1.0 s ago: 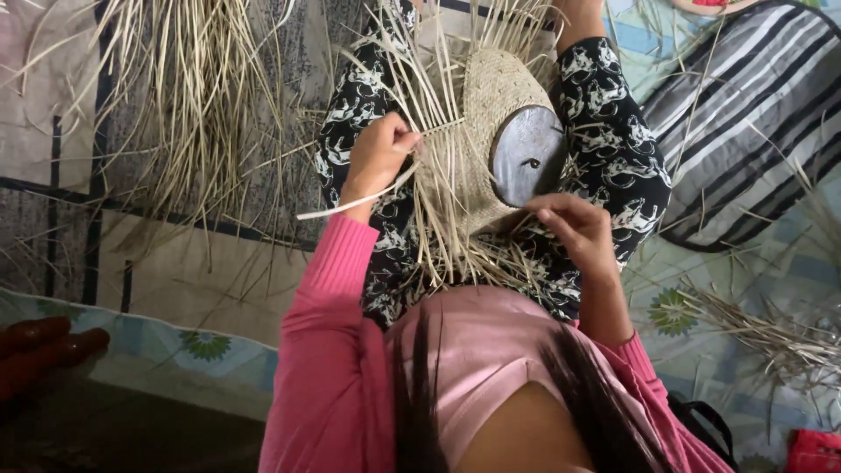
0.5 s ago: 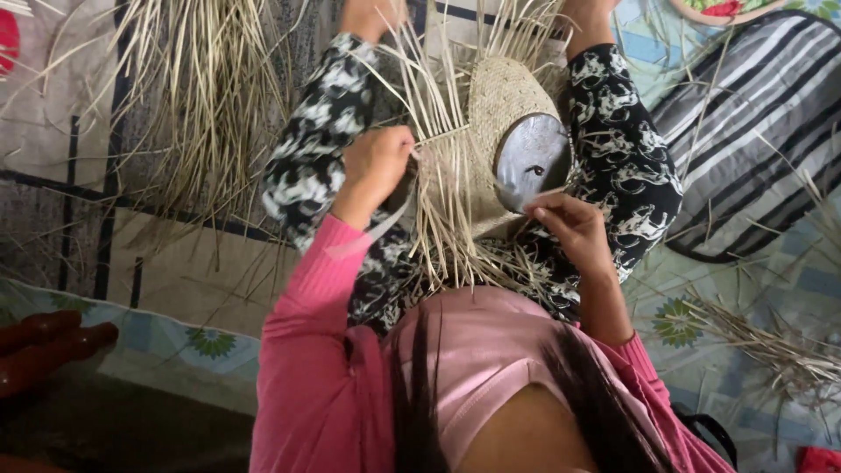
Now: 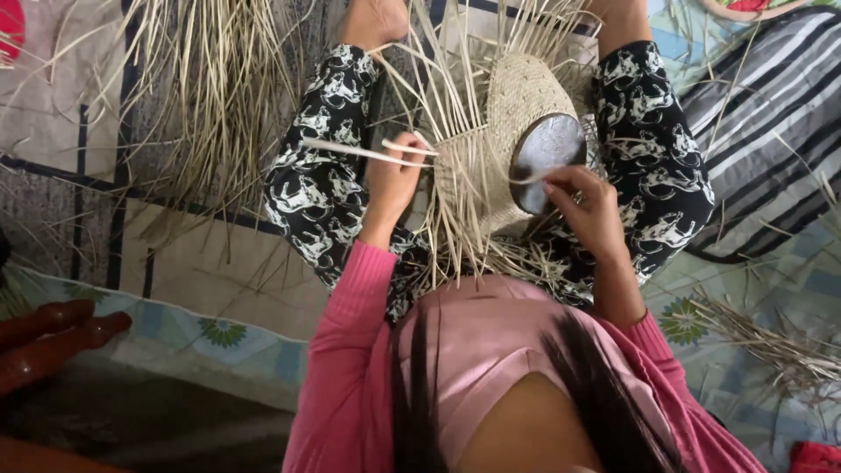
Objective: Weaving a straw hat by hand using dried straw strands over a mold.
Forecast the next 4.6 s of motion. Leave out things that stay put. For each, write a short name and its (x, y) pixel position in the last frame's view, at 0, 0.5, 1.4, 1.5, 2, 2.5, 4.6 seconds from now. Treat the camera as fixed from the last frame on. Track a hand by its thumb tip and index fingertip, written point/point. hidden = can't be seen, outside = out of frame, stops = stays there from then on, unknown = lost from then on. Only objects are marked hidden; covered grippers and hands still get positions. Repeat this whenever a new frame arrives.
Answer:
partly woven straw hat on a mold: (510, 145) (517, 154) (511, 156) (516, 159) (505, 153) (502, 171) (511, 148)
left hand: (427, 148)/(423, 148) (442, 161)/(445, 163) (438, 151)/(438, 154) (437, 153)/(440, 153) (437, 146)/(437, 149) (432, 149)/(430, 141) (365, 127)/(361, 112)
right hand: (542, 189)/(546, 180) (525, 193)/(531, 155) unknown

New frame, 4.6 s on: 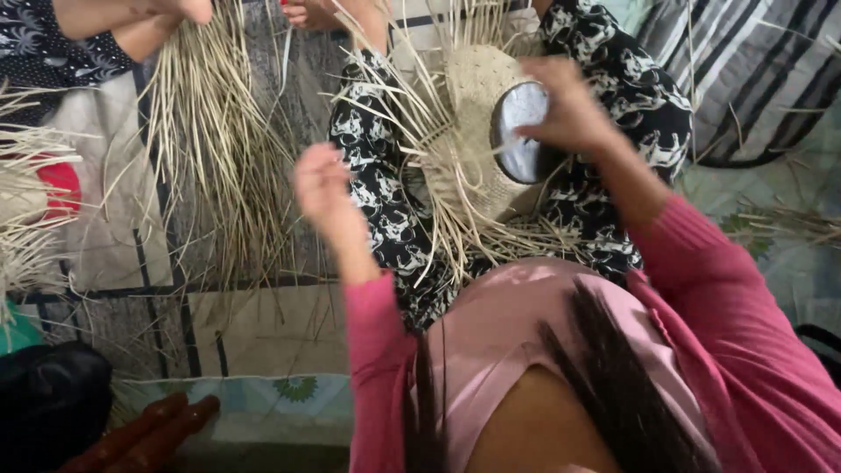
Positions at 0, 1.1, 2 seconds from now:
left hand: (338, 164)/(328, 153) (421, 170)/(419, 162) (420, 159)/(408, 168)
right hand: (520, 131)/(516, 74) (469, 215)/(465, 212) (644, 116)/(642, 109)

